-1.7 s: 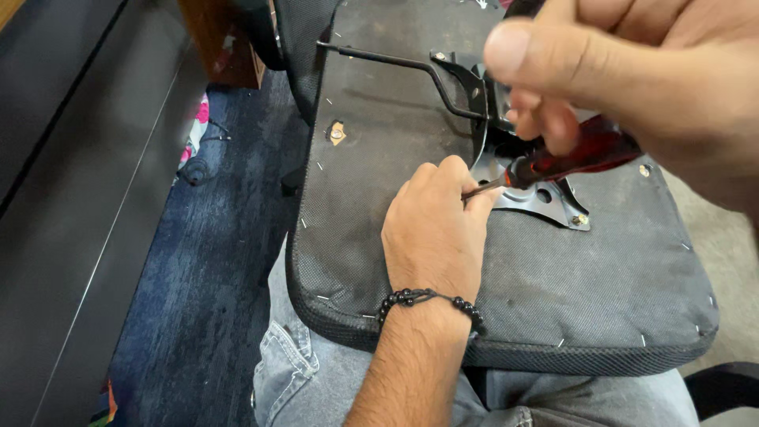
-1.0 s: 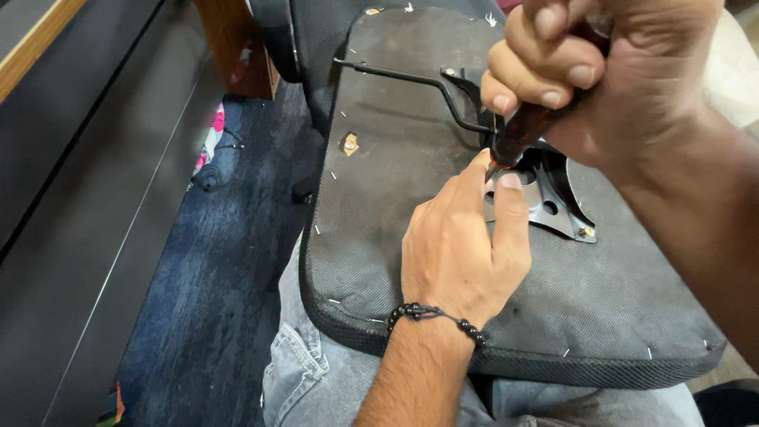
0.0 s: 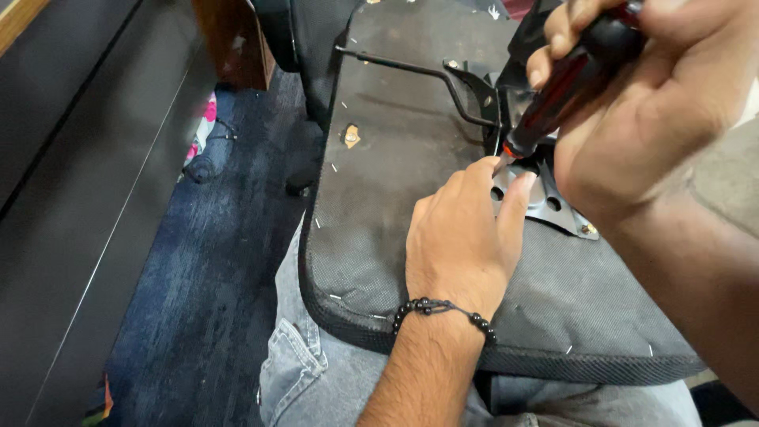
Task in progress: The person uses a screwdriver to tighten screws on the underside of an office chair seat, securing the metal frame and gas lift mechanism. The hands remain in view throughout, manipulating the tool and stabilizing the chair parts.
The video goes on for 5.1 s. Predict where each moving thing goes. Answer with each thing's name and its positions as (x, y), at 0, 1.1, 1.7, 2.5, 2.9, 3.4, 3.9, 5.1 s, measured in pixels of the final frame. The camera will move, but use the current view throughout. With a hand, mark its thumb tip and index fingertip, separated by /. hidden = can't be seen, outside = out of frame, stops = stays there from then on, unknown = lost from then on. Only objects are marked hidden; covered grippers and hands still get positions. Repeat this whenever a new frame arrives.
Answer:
red and black screwdriver: (549, 104) (563, 103) (592, 131) (625, 197) (579, 262) (585, 277) (575, 283) (584, 275)
left hand: (528, 180)/(495, 164) (510, 181)/(497, 173) (510, 184)/(498, 182) (501, 193)/(494, 181) (501, 198)/(485, 171) (495, 196)/(473, 188) (498, 196)/(486, 159) (502, 203)/(496, 190)
right hand: outside/(645, 42) (561, 61)/(588, 34) (593, 67)/(598, 87) (699, 198)/(643, 183) (609, 288)/(593, 285) (622, 272)/(607, 312) (588, 265)/(550, 285) (589, 233)/(556, 265)

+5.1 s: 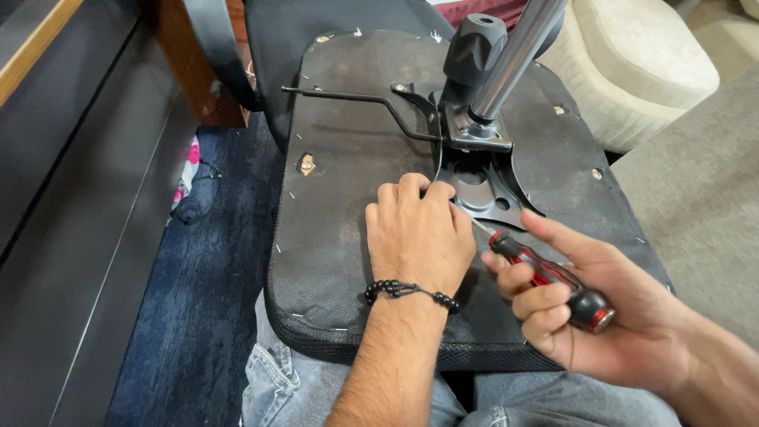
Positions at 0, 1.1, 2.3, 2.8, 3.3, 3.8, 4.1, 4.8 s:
red and black screwdriver: (529, 263) (514, 271) (538, 262) (533, 270) (534, 258) (530, 262) (535, 259) (541, 254)
left hand: (452, 206)/(446, 195) (467, 228)/(460, 210) (474, 222)/(469, 205) (471, 221)/(466, 208) (469, 219)/(464, 207) (470, 221)/(462, 207) (471, 221)/(462, 205) (468, 216)/(460, 203)
right hand: (529, 224)/(503, 257) (517, 242)/(487, 261) (535, 233)/(513, 259) (533, 235)/(515, 260) (532, 225)/(501, 254) (526, 244)/(514, 274) (526, 252)/(518, 266) (541, 246)/(535, 240)

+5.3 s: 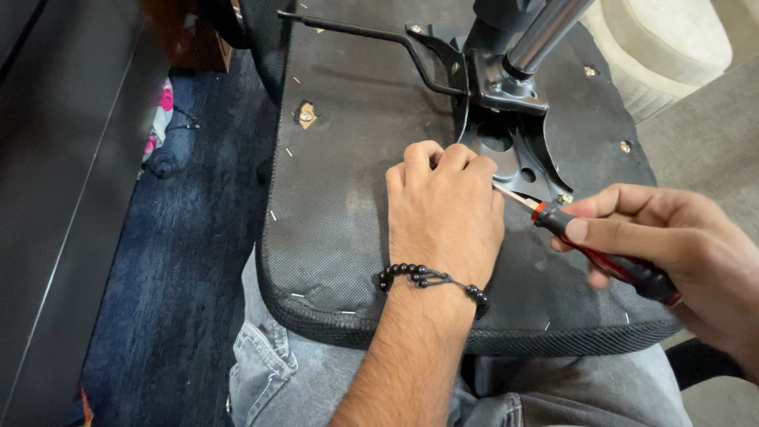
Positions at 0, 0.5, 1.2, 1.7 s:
red and black screwdriver: (581, 237) (551, 246) (571, 247) (650, 262)
right hand: (581, 225)/(571, 224) (555, 218)/(516, 233) (540, 207)/(540, 246) (633, 256)/(633, 257)

